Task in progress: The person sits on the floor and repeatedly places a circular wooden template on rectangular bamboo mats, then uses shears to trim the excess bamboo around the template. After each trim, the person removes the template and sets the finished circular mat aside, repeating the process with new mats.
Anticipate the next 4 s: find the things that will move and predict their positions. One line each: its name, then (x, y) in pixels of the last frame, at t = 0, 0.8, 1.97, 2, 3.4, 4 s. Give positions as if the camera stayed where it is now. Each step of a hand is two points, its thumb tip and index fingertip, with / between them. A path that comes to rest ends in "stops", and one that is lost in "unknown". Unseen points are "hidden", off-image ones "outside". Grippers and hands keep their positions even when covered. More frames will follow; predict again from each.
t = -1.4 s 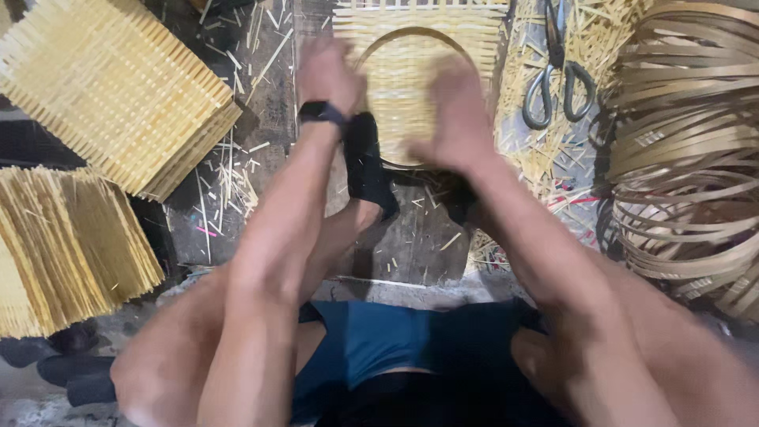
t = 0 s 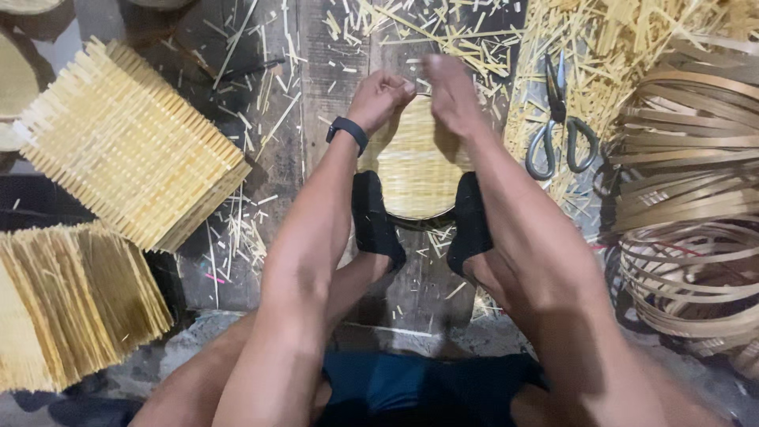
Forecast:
woven bamboo mat: (417, 157) (424, 158) (453, 141) (451, 145) (437, 159) (449, 158)
bamboo hoop: (417, 158) (424, 158) (453, 144) (451, 147) (437, 159) (449, 158)
large metal shears: (560, 125) (560, 125) (560, 125) (560, 125) (544, 146) (518, 174)
left hand: (414, 85)/(407, 84) (378, 140)/(372, 126) (333, 177)/(338, 164) (333, 177)/(337, 163) (464, 186)/(424, 128) (479, 171)/(420, 128)
right hand: (431, 66)/(431, 85) (552, 102)/(563, 88) (428, 174)/(461, 119) (424, 174)/(455, 119) (537, 192)/(547, 176) (511, 185)/(541, 175)

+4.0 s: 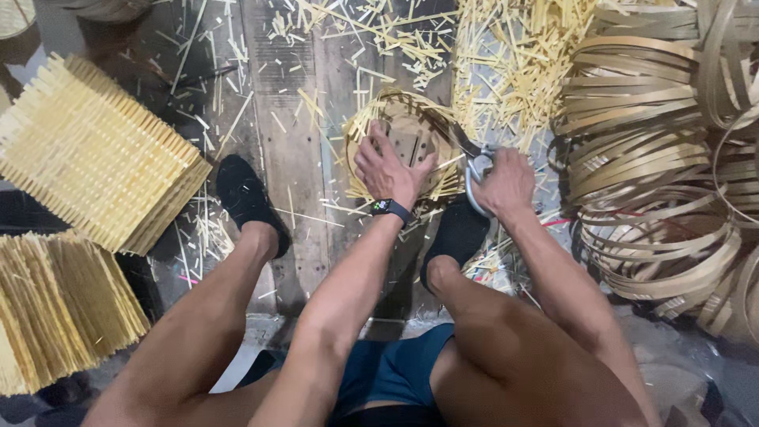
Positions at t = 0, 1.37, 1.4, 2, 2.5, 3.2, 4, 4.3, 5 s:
woven bamboo mat: (403, 147) (398, 154) (397, 155) (406, 156) (396, 159) (400, 159) (391, 161) (396, 160) (397, 162)
bamboo hoop: (403, 147) (398, 154) (397, 155) (406, 156) (396, 159) (400, 159) (391, 161) (396, 160) (397, 162)
round wooden template with handle: (404, 145) (401, 159) (400, 160) (409, 159) (396, 160) (401, 161) (390, 164) (396, 165) (397, 165)
large metal shears: (476, 160) (476, 142) (476, 143) (469, 133) (475, 139) (465, 134) (462, 133) (456, 135) (465, 137)
left hand: (433, 157)/(372, 121) (428, 174)/(377, 125) (430, 171)/(370, 127) (421, 194)/(395, 121) (419, 188)/(402, 128) (423, 190)/(425, 141) (413, 196)/(426, 156) (424, 181)/(380, 134) (408, 200)/(411, 137)
right hand: (470, 171)/(498, 160) (496, 144)/(505, 134) (498, 145)/(507, 134) (480, 147)/(500, 132) (492, 142)/(501, 135) (477, 148)/(497, 129) (477, 142)/(490, 131) (462, 151)/(487, 127) (479, 149)/(498, 139)

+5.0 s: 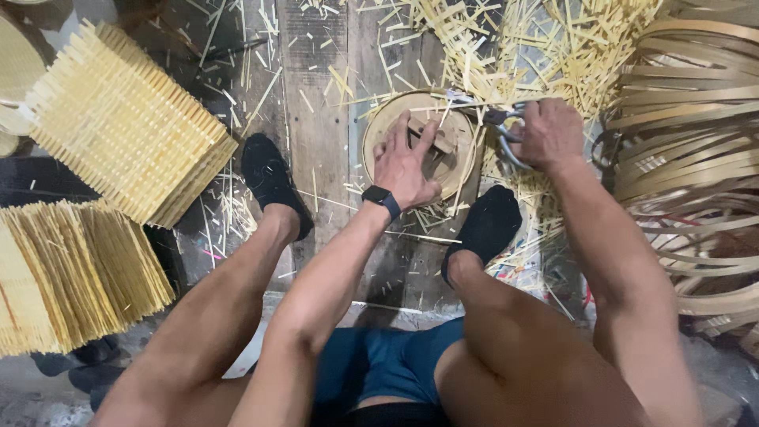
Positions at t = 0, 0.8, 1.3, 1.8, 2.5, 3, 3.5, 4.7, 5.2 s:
woven bamboo mat: (420, 146) (421, 153) (425, 149) (429, 147) (430, 150) (436, 151) (434, 136) (426, 128) (371, 125)
bamboo hoop: (420, 146) (421, 153) (425, 149) (429, 147) (430, 150) (436, 151) (434, 136) (426, 128) (371, 125)
round wooden template with handle: (421, 147) (421, 154) (426, 151) (428, 154) (428, 154) (434, 155) (433, 139) (466, 152) (502, 165)
large metal shears: (498, 117) (499, 123) (563, 94) stops
left hand: (430, 187)/(436, 119) (447, 188)/(443, 125) (426, 136)/(388, 111) (419, 92)/(414, 85) (376, 144)/(370, 145) (381, 148)/(374, 144) (410, 184)/(413, 180) (388, 119)/(393, 112) (422, 169)/(409, 138)
right hand: (513, 131)/(536, 120) (522, 139)/(538, 129) (546, 124)/(584, 99) (482, 139)/(489, 135) (572, 101)/(553, 102) (493, 155)/(490, 156) (475, 165)/(470, 169) (492, 161)/(484, 142) (534, 180)/(514, 169)

